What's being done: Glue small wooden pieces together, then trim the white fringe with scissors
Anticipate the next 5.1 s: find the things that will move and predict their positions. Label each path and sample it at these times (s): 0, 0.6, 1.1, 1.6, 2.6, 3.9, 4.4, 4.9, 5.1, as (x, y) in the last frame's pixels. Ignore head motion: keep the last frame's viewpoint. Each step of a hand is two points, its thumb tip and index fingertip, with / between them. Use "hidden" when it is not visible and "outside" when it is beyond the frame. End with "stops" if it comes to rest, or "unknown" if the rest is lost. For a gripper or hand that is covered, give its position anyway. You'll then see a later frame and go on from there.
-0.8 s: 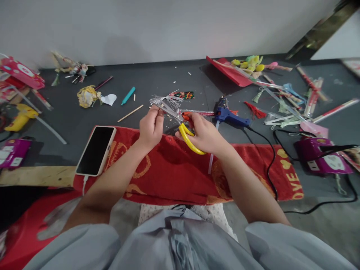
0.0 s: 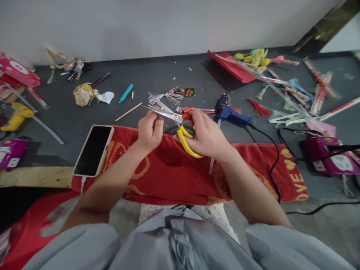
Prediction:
left hand: (161, 116)/(165, 118) (163, 113)/(164, 120) (164, 112)/(162, 123) (166, 111)/(163, 123) (169, 112)/(170, 120) (167, 111)/(167, 122) (172, 115)/(171, 126) (167, 111)/(167, 121) (170, 113)/(169, 123)
right hand: (175, 135)/(181, 117) (173, 134)/(182, 119) (173, 133)/(182, 119) (175, 133)/(186, 128) (174, 132)/(188, 123) (176, 130)/(190, 127) (176, 130)/(187, 121) (178, 128)/(190, 128) (176, 130)/(188, 123)

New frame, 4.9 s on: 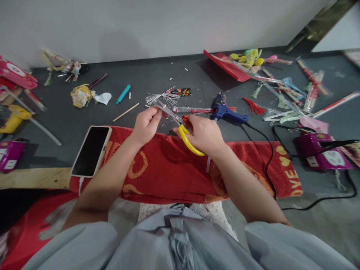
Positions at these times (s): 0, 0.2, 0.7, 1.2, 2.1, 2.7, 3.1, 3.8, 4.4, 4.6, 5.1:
left hand: (163, 111)/(164, 120) (165, 112)/(166, 122) (169, 116)/(167, 127) (169, 115)/(167, 125) (171, 119)/(165, 128) (170, 117)/(164, 126) (172, 121)/(166, 130) (168, 114)/(166, 120) (162, 110)/(163, 116) stops
right hand: (174, 127)/(186, 128) (172, 129)/(185, 122) (172, 129)/(184, 122) (174, 128)/(185, 122) (171, 131)/(182, 121) (175, 131)/(185, 123) (171, 132)/(183, 123) (178, 138)/(183, 121) (174, 133)/(183, 129) (172, 135)/(179, 127) (172, 134)/(180, 126)

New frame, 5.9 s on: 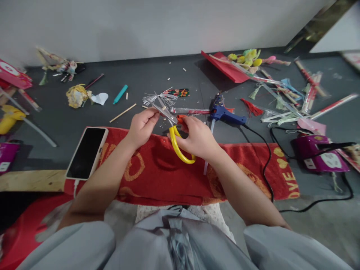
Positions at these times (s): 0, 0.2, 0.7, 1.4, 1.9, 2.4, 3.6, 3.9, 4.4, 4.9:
small wooden piece: (158, 112) (159, 113) (156, 108) (161, 116) (163, 116) (163, 116) (163, 118) (163, 118) hidden hidden
left hand: (162, 113)/(165, 118) (163, 114)/(165, 121) (158, 112)/(162, 118) (165, 117)/(168, 125) (167, 117)/(166, 127) (163, 118)/(163, 121) (160, 122)/(162, 125) (160, 122)/(162, 126) (164, 119)/(161, 130) (165, 119)/(160, 131)

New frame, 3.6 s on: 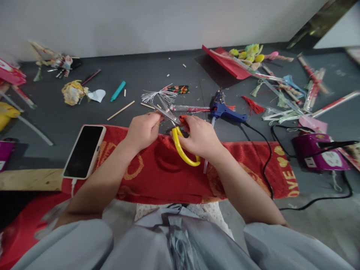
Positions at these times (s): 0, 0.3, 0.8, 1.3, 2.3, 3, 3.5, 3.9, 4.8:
left hand: (159, 120)/(161, 123) (159, 120)/(161, 124) (163, 117)/(160, 128) (164, 117)/(159, 129) (164, 121)/(159, 131) (162, 117)/(157, 129) (160, 122)/(159, 130) (161, 122)/(159, 131) (161, 118)/(165, 122)

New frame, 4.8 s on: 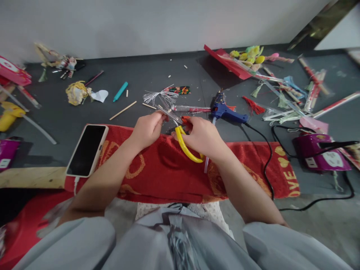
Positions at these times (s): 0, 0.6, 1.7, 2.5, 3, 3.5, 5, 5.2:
scissors with yellow and orange handles: (180, 125) (178, 123) (169, 122) (167, 124) (170, 126) stops
small wooden piece: (165, 115) (164, 112) (157, 108) stops
left hand: (163, 118)/(166, 122) (163, 115)/(163, 122) (156, 111)/(155, 117) (157, 109)/(156, 117) (160, 108)/(158, 121) (158, 110)/(159, 120) (161, 113)/(157, 125) (160, 114)/(158, 122)
right hand: (174, 132)/(185, 132) (177, 137)/(185, 128) (165, 140)/(173, 136) (162, 147)/(175, 135) (164, 145)/(176, 133) (167, 142)/(175, 133) (168, 141)/(177, 135) (168, 139)/(178, 136)

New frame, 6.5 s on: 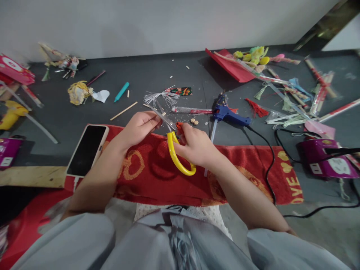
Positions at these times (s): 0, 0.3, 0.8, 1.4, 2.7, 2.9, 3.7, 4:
left hand: (165, 116)/(159, 129) (163, 116)/(159, 126) (159, 118)/(158, 121) (161, 114)/(156, 127) (162, 121)/(163, 128) (162, 121)/(161, 129) (160, 116)/(158, 125) (161, 115)/(153, 128)

